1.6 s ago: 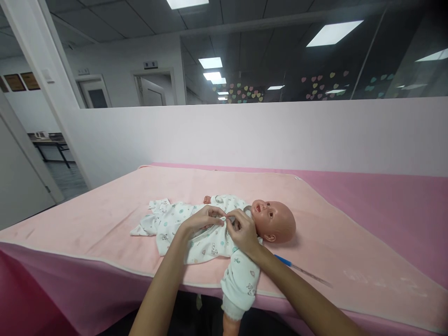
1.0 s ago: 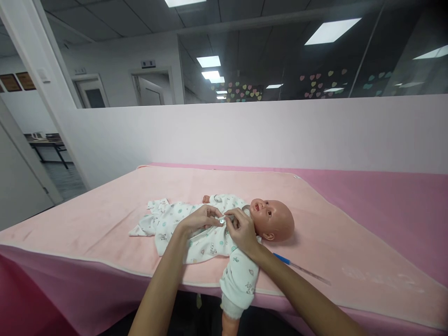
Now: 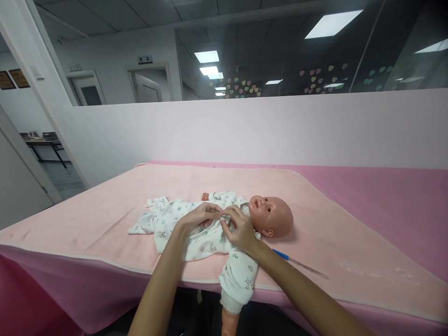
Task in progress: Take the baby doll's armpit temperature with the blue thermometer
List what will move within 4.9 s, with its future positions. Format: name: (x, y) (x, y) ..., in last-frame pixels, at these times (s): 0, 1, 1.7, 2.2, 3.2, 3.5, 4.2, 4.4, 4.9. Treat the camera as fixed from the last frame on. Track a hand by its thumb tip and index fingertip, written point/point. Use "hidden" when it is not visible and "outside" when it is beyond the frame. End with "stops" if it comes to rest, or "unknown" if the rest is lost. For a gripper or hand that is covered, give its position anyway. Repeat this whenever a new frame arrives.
left hand: (223, 218)/(225, 217) (198, 224)/(203, 221) (198, 224)/(205, 223) (204, 230)/(206, 225) (202, 227)/(205, 225) (202, 227)/(205, 224) (201, 228)/(205, 227) (202, 228)/(205, 227) (201, 228)/(201, 232)
right hand: (224, 221)/(220, 217) (208, 229)/(205, 231) (208, 229)/(204, 229) (209, 227)/(203, 225) (209, 226)/(203, 225) (208, 225)/(202, 224) (210, 222)/(205, 223) (210, 221)/(205, 222) (212, 219)/(206, 220)

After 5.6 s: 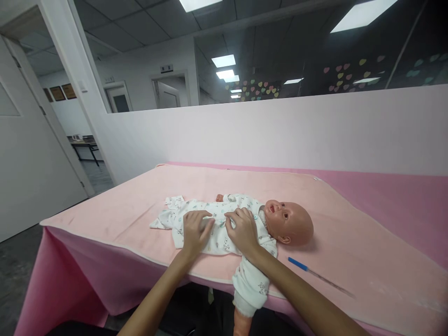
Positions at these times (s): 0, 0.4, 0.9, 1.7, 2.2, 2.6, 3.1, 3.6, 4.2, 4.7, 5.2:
blue thermometer: (314, 273) (314, 273) (314, 273) (311, 269) (317, 264) (310, 264) (297, 243) (278, 215) (318, 184) (281, 205) (293, 222)
left hand: (211, 219)/(211, 218) (218, 224)/(219, 226) (212, 221)/(210, 225) (213, 219)/(204, 232) (203, 214)/(203, 211) (199, 214)/(203, 212) (199, 216)/(203, 215) stops
right hand: (229, 218)/(224, 218) (230, 218)/(225, 218) (234, 215)/(229, 212) (318, 268)/(317, 261) (323, 255)/(321, 262) (303, 249)/(301, 267) unknown

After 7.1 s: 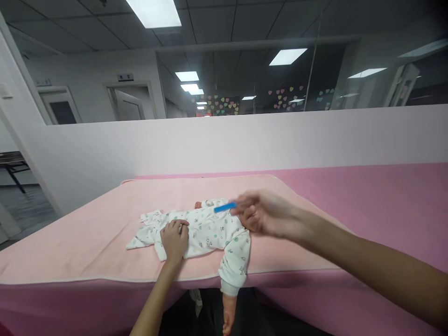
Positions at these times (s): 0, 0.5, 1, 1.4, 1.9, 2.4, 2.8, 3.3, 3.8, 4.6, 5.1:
blue thermometer: (235, 204) (235, 232) (251, 183) (236, 216) (238, 221) (233, 212) (247, 236) (263, 240) (268, 246) stops
left hand: (183, 226)/(188, 225) (184, 226)/(188, 226) (184, 226)/(188, 225) (184, 226)/(188, 225) (184, 226)/(188, 226) (184, 226)/(188, 225) (184, 226)/(188, 225) (185, 225)/(189, 223) (230, 214)/(231, 211) (227, 216)/(228, 216) (226, 215)/(228, 215)
right hand: (252, 171)/(243, 177) (254, 179)/(250, 189) (252, 183)/(248, 185) (248, 188)/(243, 202) (251, 185)/(248, 193) (256, 172)/(245, 182) (249, 220)/(242, 234) (271, 224)/(272, 234) (235, 211)/(228, 207) (233, 217)/(231, 210) (231, 216)/(228, 212)

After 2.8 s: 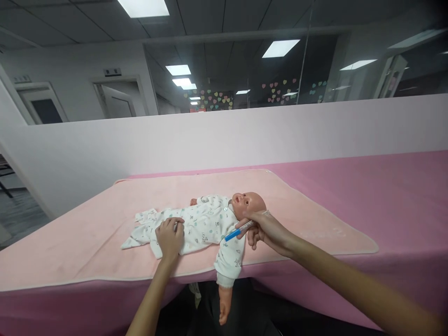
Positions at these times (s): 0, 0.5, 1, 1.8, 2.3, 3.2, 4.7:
blue thermometer: (240, 231) (257, 233) (261, 238) stops
left hand: (179, 223)/(184, 222) (179, 222)/(184, 220) (225, 209)/(226, 206) (221, 211)/(222, 211) (220, 211)/(222, 210) (221, 211)/(223, 212) (222, 214)/(222, 214)
right hand: (241, 214)/(236, 228) (264, 218)/(266, 227) (229, 206)/(222, 203) (228, 212)/(225, 206) (225, 211)/(222, 208) (226, 211)/(227, 212) (227, 212)/(229, 214)

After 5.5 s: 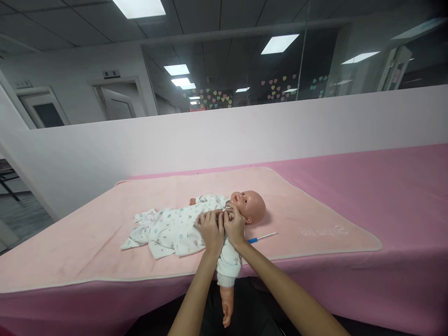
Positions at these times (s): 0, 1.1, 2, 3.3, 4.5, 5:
left hand: (221, 214)/(222, 213) (210, 221)/(213, 213) (206, 218)/(208, 217) (208, 218)/(208, 215) (207, 219)/(207, 217) (195, 225)/(195, 220)
right hand: (228, 212)/(225, 206) (231, 212)/(226, 203) (212, 218)/(207, 216) (215, 215)/(213, 217) stops

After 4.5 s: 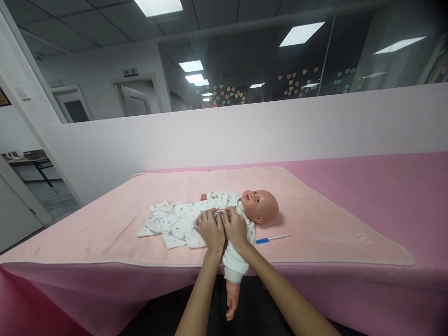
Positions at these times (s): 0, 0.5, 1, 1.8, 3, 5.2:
left hand: (218, 214)/(218, 212) (205, 219)/(206, 214) (203, 221)/(205, 216) (203, 219)/(206, 218) (201, 217)/(206, 217) unknown
right hand: (226, 212)/(223, 213) (227, 211)/(224, 212) (225, 211)/(221, 210) (212, 217)/(208, 218) (209, 217)/(209, 219) (277, 234)/(275, 235)

